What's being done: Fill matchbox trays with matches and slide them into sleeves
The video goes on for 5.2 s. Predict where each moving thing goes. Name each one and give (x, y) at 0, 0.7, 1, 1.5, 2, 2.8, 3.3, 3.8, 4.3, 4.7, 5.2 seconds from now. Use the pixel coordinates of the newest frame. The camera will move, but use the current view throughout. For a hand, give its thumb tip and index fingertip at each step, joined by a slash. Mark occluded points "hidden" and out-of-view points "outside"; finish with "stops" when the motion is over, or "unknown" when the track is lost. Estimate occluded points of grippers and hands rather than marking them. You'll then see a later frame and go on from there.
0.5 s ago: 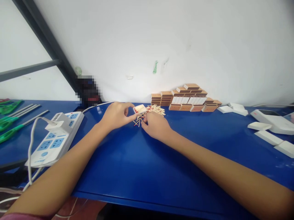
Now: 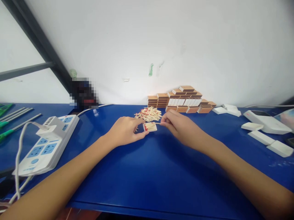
white matchbox tray with matches: (150, 127) (155, 132) (155, 127) (165, 144) (159, 137) (159, 135) (159, 137) stops
red-tipped match: (156, 123) (156, 131) hidden hidden hidden hidden hidden hidden hidden hidden hidden
red-tipped match: hidden hidden hidden hidden hidden (160, 130) (159, 138) (159, 138) (159, 138) hidden hidden
left hand: (147, 132)/(145, 126) (151, 137)/(151, 130) (150, 132)/(148, 125) (158, 148)/(158, 139) (154, 143)/(153, 135) (154, 141)/(153, 134) (156, 143)/(155, 135) (156, 143)/(154, 136) (156, 144)/(154, 136) (156, 143)/(155, 136) (154, 142)/(155, 135)
right hand: (164, 123)/(164, 126) (162, 130)/(162, 134) (170, 121)/(169, 124) (164, 122)/(164, 124) (152, 117)/(155, 118) (166, 130)/(166, 132) (164, 137)/(166, 140) (165, 138)/(165, 142) (164, 138)/(162, 141) (164, 135)/(161, 137) (157, 122)/(160, 124)

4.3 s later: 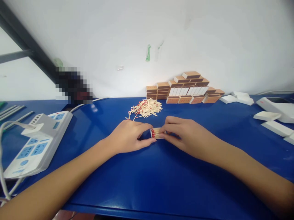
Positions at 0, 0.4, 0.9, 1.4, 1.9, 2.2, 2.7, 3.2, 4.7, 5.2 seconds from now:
white matchbox tray with matches: (158, 133) (159, 133) (159, 134) (152, 126) (155, 130) (156, 130) (154, 127) (154, 125) (156, 129) (156, 130)
red-tipped match: hidden hidden hidden (163, 117) (155, 128) (155, 130) hidden hidden hidden hidden
red-tipped match: hidden hidden hidden hidden hidden hidden hidden (152, 113) (158, 122) (162, 124)
left hand: (154, 140)/(152, 131) (154, 139)/(153, 131) (152, 138)/(152, 130) (149, 131)/(147, 125) (152, 136)/(151, 128) (153, 137)/(151, 129) (152, 136)/(151, 129) (149, 131)/(148, 124) (152, 136)/(151, 128) (152, 137)/(151, 129)
right hand: (163, 133)/(161, 136) (162, 130)/(159, 132) (155, 115)/(159, 117) (168, 116)/(170, 119) (161, 127)/(162, 129) (160, 128)/(160, 131) (152, 115)/(155, 116) (157, 113)/(158, 115) (162, 121)/(162, 121) (166, 123)/(168, 126)

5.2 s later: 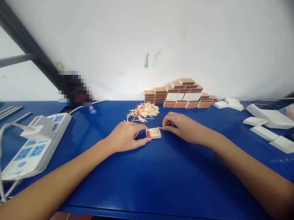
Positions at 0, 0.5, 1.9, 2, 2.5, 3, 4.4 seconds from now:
white matchbox tray with matches: (153, 133) (153, 134) (151, 129) (151, 131) (152, 129) (149, 128) (151, 131)
red-tipped match: (159, 128) (165, 120) hidden hidden hidden hidden hidden
red-tipped match: hidden hidden hidden hidden hidden (151, 121) (151, 129)
left hand: (149, 140)/(149, 132) (150, 140)/(149, 132) (147, 135)/(146, 128) (148, 137)/(147, 129) (148, 135)/(147, 128) (146, 134)/(143, 129) (147, 136)/(146, 130)
right hand: (163, 127)/(165, 129) (168, 122)/(160, 118) (160, 119)/(154, 117) (158, 120)/(152, 122) (156, 116)/(155, 117) (154, 120)/(156, 123) (156, 126)/(158, 128)

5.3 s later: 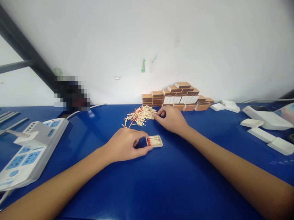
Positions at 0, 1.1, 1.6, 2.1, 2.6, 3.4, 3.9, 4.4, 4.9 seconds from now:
white matchbox tray with matches: (154, 142) (151, 137) (151, 137) (149, 131) (150, 135) (149, 133) (150, 134) (150, 135) (152, 139)
red-tipped match: (153, 114) (151, 135) (150, 137) hidden hidden hidden hidden hidden hidden
red-tipped match: hidden hidden hidden hidden hidden (156, 123) (150, 133) (150, 133) hidden
left hand: (150, 147)/(150, 139) (147, 142)/(146, 135) (148, 143)/(146, 135) (146, 139)/(145, 132) (146, 141)/(145, 135) (145, 139)/(144, 133) (145, 140)/(145, 133) (145, 140)/(145, 133) (148, 146)/(148, 139)
right hand: (154, 115)/(159, 117) (157, 136)/(158, 138) (157, 138)/(156, 141) (160, 121)/(161, 124) (157, 117)/(159, 118) (160, 124)/(164, 127) (156, 133)/(157, 136) (157, 132)/(156, 134) (154, 135)/(155, 136)

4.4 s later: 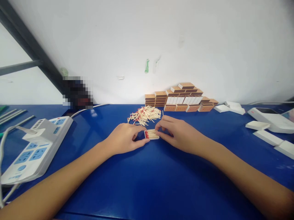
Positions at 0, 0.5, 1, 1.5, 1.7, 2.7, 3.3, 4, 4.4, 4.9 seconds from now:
white matchbox tray with matches: (152, 134) (155, 139) (154, 139) (154, 139) (154, 139) (151, 128) (154, 126) (153, 125) (154, 133) (151, 138)
orange-brown matchbox sleeve: hidden hidden hidden hidden hidden (214, 100) (168, 120) (166, 123) (165, 126) (156, 135)
left hand: (148, 140)/(148, 133) (150, 146)/(150, 138) (150, 144)/(149, 138) (150, 144)/(149, 138) (149, 145)/(149, 138) (147, 135)/(146, 127) (149, 134)/(148, 123) (149, 132)/(146, 120) (155, 144)/(151, 129) (157, 146)/(151, 135)
right hand: (159, 132)/(158, 134) (157, 135)/(158, 136) (155, 137)/(156, 139) (157, 135)/(154, 140) (160, 131)/(157, 134) (220, 96)/(225, 101) (170, 115)/(173, 120) (166, 120)/(165, 119) (167, 124)/(160, 113) (161, 133)/(154, 122)

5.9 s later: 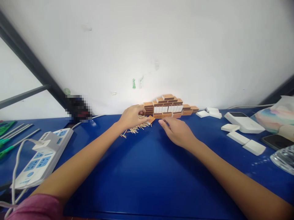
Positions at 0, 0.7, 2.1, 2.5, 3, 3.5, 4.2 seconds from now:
orange-brown matchbox sleeve: (151, 120) (140, 107) stops
empty white matchbox tray: hidden (205, 114) (205, 114) (205, 114) (203, 114) (201, 113) (158, 129)
left hand: (150, 119)/(145, 116) (142, 106)/(138, 113) (140, 109)/(135, 106) (139, 109)/(134, 106) (138, 112)/(133, 108) (131, 130)/(133, 128) (142, 147)/(142, 138)
right hand: (160, 121)/(163, 127) (162, 121)/(164, 126) (161, 125)/(163, 129) (162, 125)/(163, 129) (183, 113)/(183, 114) (202, 108)/(203, 109) (160, 133)/(165, 136)

